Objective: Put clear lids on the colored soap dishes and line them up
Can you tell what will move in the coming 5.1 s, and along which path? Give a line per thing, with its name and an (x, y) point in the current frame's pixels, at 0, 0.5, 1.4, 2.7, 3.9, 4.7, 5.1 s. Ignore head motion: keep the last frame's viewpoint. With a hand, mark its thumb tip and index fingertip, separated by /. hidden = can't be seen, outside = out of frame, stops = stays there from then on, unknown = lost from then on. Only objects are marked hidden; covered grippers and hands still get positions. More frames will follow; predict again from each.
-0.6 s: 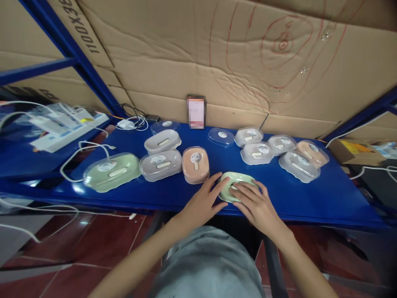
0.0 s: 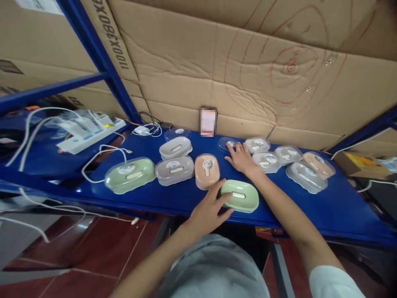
green soap dish tray: (239, 196) (238, 195) (234, 172) (234, 153) stops
clear lid with sticker: (228, 145) (238, 191) (235, 169) (237, 149) stops
gray soap dish tray: (176, 148) (176, 148) (176, 148) (222, 141) (255, 189) (254, 188) (253, 187)
left hand: (231, 208)/(233, 196) (231, 209)/(225, 176) (197, 175)/(203, 167) (216, 154)/(219, 147) (245, 202)/(254, 195) unknown
right hand: (225, 156)/(227, 144) (248, 205)/(242, 188) (242, 183)/(236, 170) (237, 174)/(248, 150) (261, 210)/(258, 198) (262, 206)/(259, 194) (261, 205)/(257, 193)

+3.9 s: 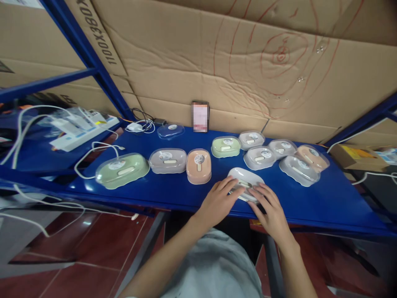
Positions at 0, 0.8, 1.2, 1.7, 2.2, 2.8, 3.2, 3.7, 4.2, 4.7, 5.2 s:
peach soap dish tray: (198, 167) (198, 167) (198, 167) (198, 167) (198, 167) (198, 167) (202, 158) (196, 143) (198, 140) (184, 133) (186, 133)
clear lid with sticker: (199, 161) (199, 161) (199, 161) (199, 161) (199, 161) (199, 161) (202, 152) (187, 138) (172, 129) stops
green soap dish tray: (226, 148) (226, 148) (226, 148) (226, 148) (226, 148) (226, 148) (226, 148) (226, 148) (223, 147) (224, 135) (224, 136)
clear lid with sticker: (226, 144) (226, 144) (226, 144) (226, 144) (226, 144) (226, 144) (225, 143) (225, 137) (220, 131) hidden hidden
clear lid with sticker: (171, 131) (175, 129) (176, 128) (230, 152) (248, 179) (247, 179) stops
right hand: (252, 203)/(248, 192) (253, 199)/(249, 187) (251, 198)/(247, 186) (257, 199)/(262, 182) (253, 197)/(255, 178) (253, 197)/(254, 180) (235, 158)/(229, 145) (230, 141)/(224, 135) (225, 154)/(219, 152) (229, 138)/(222, 136) (254, 145)/(248, 133)

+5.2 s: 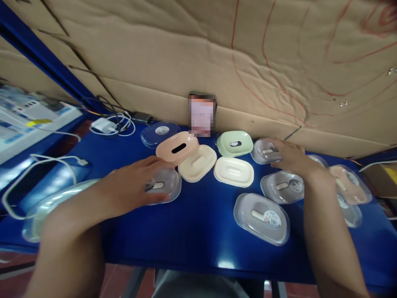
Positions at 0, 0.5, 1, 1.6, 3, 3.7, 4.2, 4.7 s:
green soap dish tray: (53, 209) (53, 209) (53, 209) (53, 209) (104, 201) (218, 169) (219, 169) (225, 168)
clear lid with sticker: (50, 203) (50, 203) (50, 203) (50, 203) (96, 197) (214, 162) (215, 164) (163, 125)
cream soap dish base: hidden hidden hidden hidden hidden (244, 166) (241, 162) (223, 169)
gray soap dish tray: (160, 187) (160, 187) (160, 187) (163, 183) (118, 160) stops
clear lid with sticker: (158, 180) (152, 163) (172, 151) (166, 150) stops
left hand: (168, 192)/(176, 168) (165, 177)/(170, 149) (178, 162)/(176, 148) (172, 195)/(181, 188) (111, 212)/(103, 177) (222, 186)/(214, 148) (226, 191)/(214, 151) (186, 147)/(161, 114)
right hand: (273, 162)/(266, 142) (272, 158)/(268, 153) (263, 158)/(258, 153) (258, 162)/(254, 157) unknown

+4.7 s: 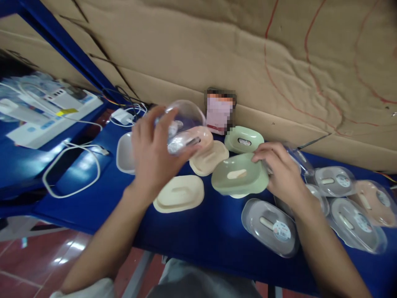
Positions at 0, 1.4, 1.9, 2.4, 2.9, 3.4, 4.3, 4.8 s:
green soap dish tray: (239, 175) (223, 180) stops
clear lid with sticker: (181, 127) (153, 132) stops
cream soap dish base: (237, 175) (253, 171) stops
gray soap dish tray: (269, 227) (252, 225) (245, 226) (282, 195) (261, 186) (246, 194) (246, 159) (247, 167)
clear lid with sticker: (274, 228) (256, 218) (230, 170) (225, 156) stops
cream soap dish base: hidden hidden hidden (245, 230) (224, 195) (201, 139) stops
gray soap dish tray: (315, 201) (315, 201) (315, 201) (315, 201) (315, 201) (315, 201) (283, 196) (280, 149)
clear lid with sticker: (317, 198) (317, 198) (317, 198) (300, 194) (290, 192) (289, 188) (287, 192) (287, 195)
left hand: (202, 150)/(179, 113) (248, 247)/(250, 225) (230, 209)/(235, 202) (241, 263)/(246, 253) (201, 220)/(215, 215) (227, 223)/(239, 218) (221, 183)/(243, 181) (244, 249)/(255, 245)
right hand: (260, 167)/(247, 160) (265, 276)/(266, 261) (243, 252)/(238, 239) (275, 229)/(270, 216) (295, 221)/(289, 196) (297, 214)/(291, 200) (292, 219)/(279, 206) (340, 226)/(354, 206)

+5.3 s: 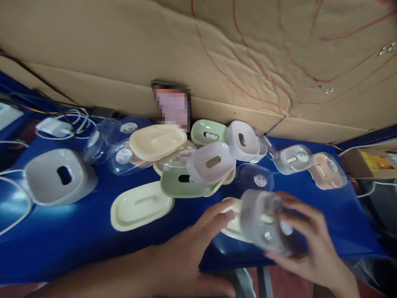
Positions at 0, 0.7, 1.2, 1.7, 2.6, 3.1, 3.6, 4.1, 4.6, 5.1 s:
gray soap dish tray: (293, 160) (293, 160) (293, 160) (293, 160) (289, 175) (286, 146) (293, 148) stops
clear lid with sticker: (297, 157) (297, 157) (297, 157) (288, 156) stops
gray soap dish tray: (268, 222) (204, 207) (229, 140) (230, 127) stops
cream soap dish base: hidden (204, 202) (176, 179) (174, 143) stops
peach soap dish tray: (326, 171) (326, 171) (326, 171) (326, 171) (326, 171) (326, 171) (326, 171) (326, 171) (317, 180) (288, 188)
clear lid with sticker: (331, 167) (331, 167) (331, 167) (331, 167) (331, 167) (331, 167) (328, 179) (326, 179) (290, 181) (290, 181)
left hand: (228, 282)/(231, 214) (203, 241)/(169, 174) (184, 201)/(147, 151) (170, 162)/(164, 145) (185, 186)/(190, 186) (187, 187)/(192, 189) (190, 193)/(196, 194) (202, 211)/(208, 211) (201, 214)/(207, 214) (203, 214)/(207, 216)
right hand: (270, 244)/(275, 217) (221, 194)/(207, 160) (236, 163)/(223, 148) (292, 159)/(277, 145) (290, 191)/(286, 177) (295, 163)/(293, 150) (320, 184)/(330, 171) (315, 189)/(335, 174) (310, 190)/(314, 181) (304, 215)/(297, 198)

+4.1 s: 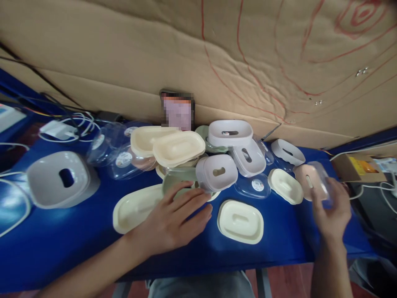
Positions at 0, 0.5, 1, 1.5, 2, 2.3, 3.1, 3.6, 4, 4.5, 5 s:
green soap dish tray: (183, 181) (183, 181) (183, 181) (183, 181) (183, 181) (183, 181) (165, 236) (161, 244) (170, 242) (175, 239) (175, 239)
cream soap dish base: (138, 208) (138, 208) (138, 208) (143, 208) (172, 230) (187, 242) hidden hidden hidden hidden hidden
clear lid with sticker: (184, 166) (184, 166) (184, 166) (184, 166) (184, 166) (184, 166) (184, 166) (184, 166) (184, 166) (181, 168) (161, 199)
cream soap dish base: (241, 221) (241, 221) (241, 221) (241, 221) (234, 218) (233, 217) (242, 220) stops
peach soap dish tray: (310, 181) (311, 182) (285, 189) (257, 195) stops
clear lid with sticker: (319, 181) (287, 184) stops
left hand: (205, 212)/(211, 211) (204, 215)/(210, 214) (206, 215)/(210, 217) (152, 224)/(160, 214) (167, 251)/(172, 248) (179, 261)/(181, 260) (166, 255)/(170, 248) (151, 262)/(159, 251) (168, 259)/(172, 238) (177, 189)/(180, 170) (150, 222)/(153, 204)
right hand: (309, 191)/(326, 176) (304, 193)/(308, 184) (300, 216)/(293, 200) (262, 227)/(259, 217) (247, 219)/(244, 204) (241, 228)/(232, 217) (192, 257)/(184, 249) (213, 226)/(197, 220) (220, 189)/(213, 177) (208, 239)/(190, 236) (209, 241)/(203, 225)

